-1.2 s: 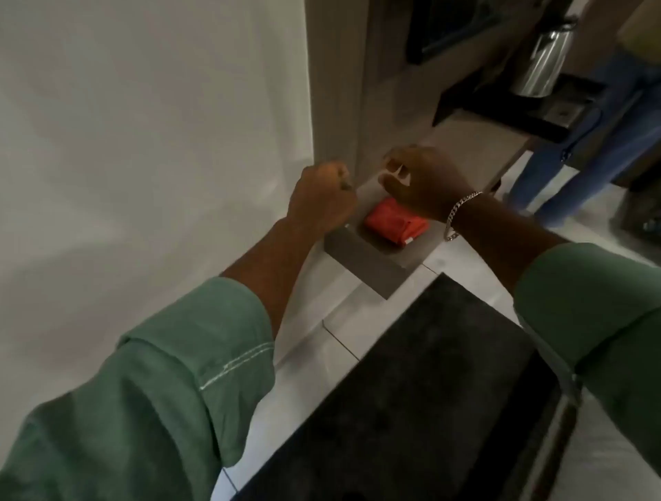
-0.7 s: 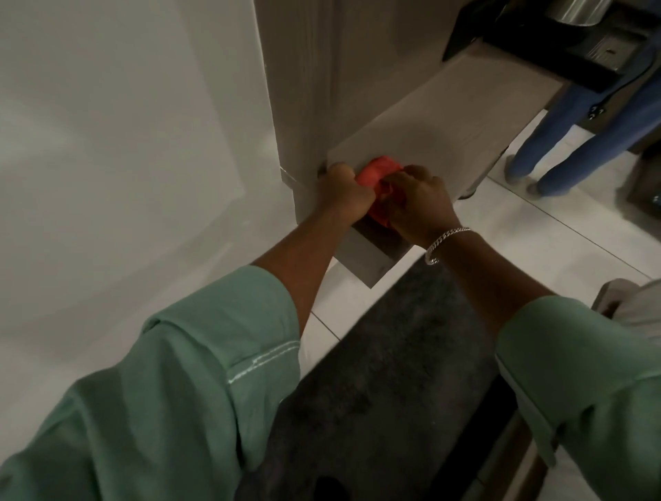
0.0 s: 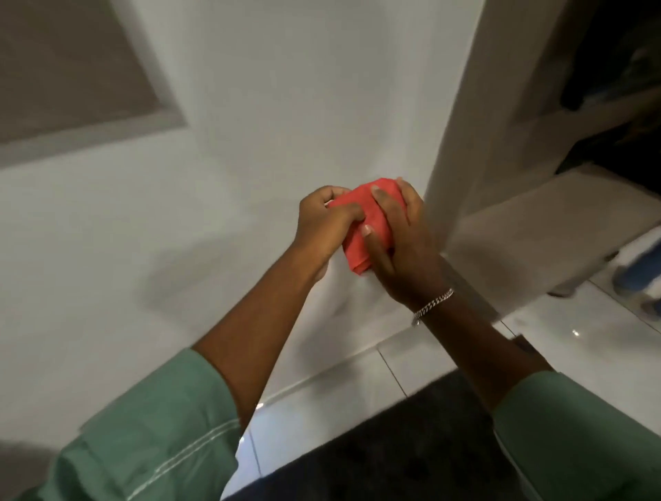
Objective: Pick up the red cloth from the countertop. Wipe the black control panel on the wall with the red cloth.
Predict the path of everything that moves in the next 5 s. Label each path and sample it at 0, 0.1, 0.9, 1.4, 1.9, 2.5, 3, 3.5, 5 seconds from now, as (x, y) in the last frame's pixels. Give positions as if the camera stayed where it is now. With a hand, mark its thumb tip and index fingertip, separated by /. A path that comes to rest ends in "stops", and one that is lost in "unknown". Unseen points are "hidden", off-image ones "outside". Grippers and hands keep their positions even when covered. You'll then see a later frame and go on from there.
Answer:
folded red cloth: (369, 222) (307, 214) hidden hidden hidden hidden outside outside outside
left hand: (360, 218)/(361, 205) (292, 210)/(292, 194) unknown
right hand: (367, 224)/(375, 189) (306, 217)/(311, 174) outside outside outside outside outside outside outside

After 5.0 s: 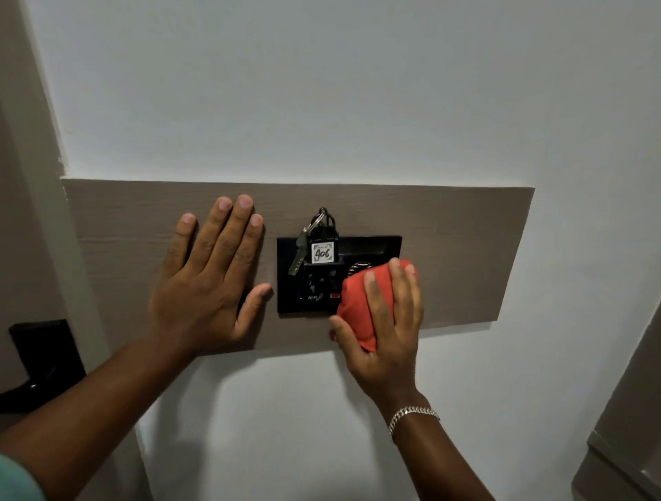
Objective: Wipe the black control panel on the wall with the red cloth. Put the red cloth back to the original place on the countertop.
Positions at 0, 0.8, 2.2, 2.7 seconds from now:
folded red cloth: (374, 303) (325, 303) (420, 374) (647, 430)
left hand: (264, 275)/(249, 210) (260, 275)/(250, 211) (416, 360)/(405, 337) (658, 432)/(624, 403)
right hand: (336, 313)/(372, 271) (294, 318)/(318, 274) (387, 434)/(464, 302) outside

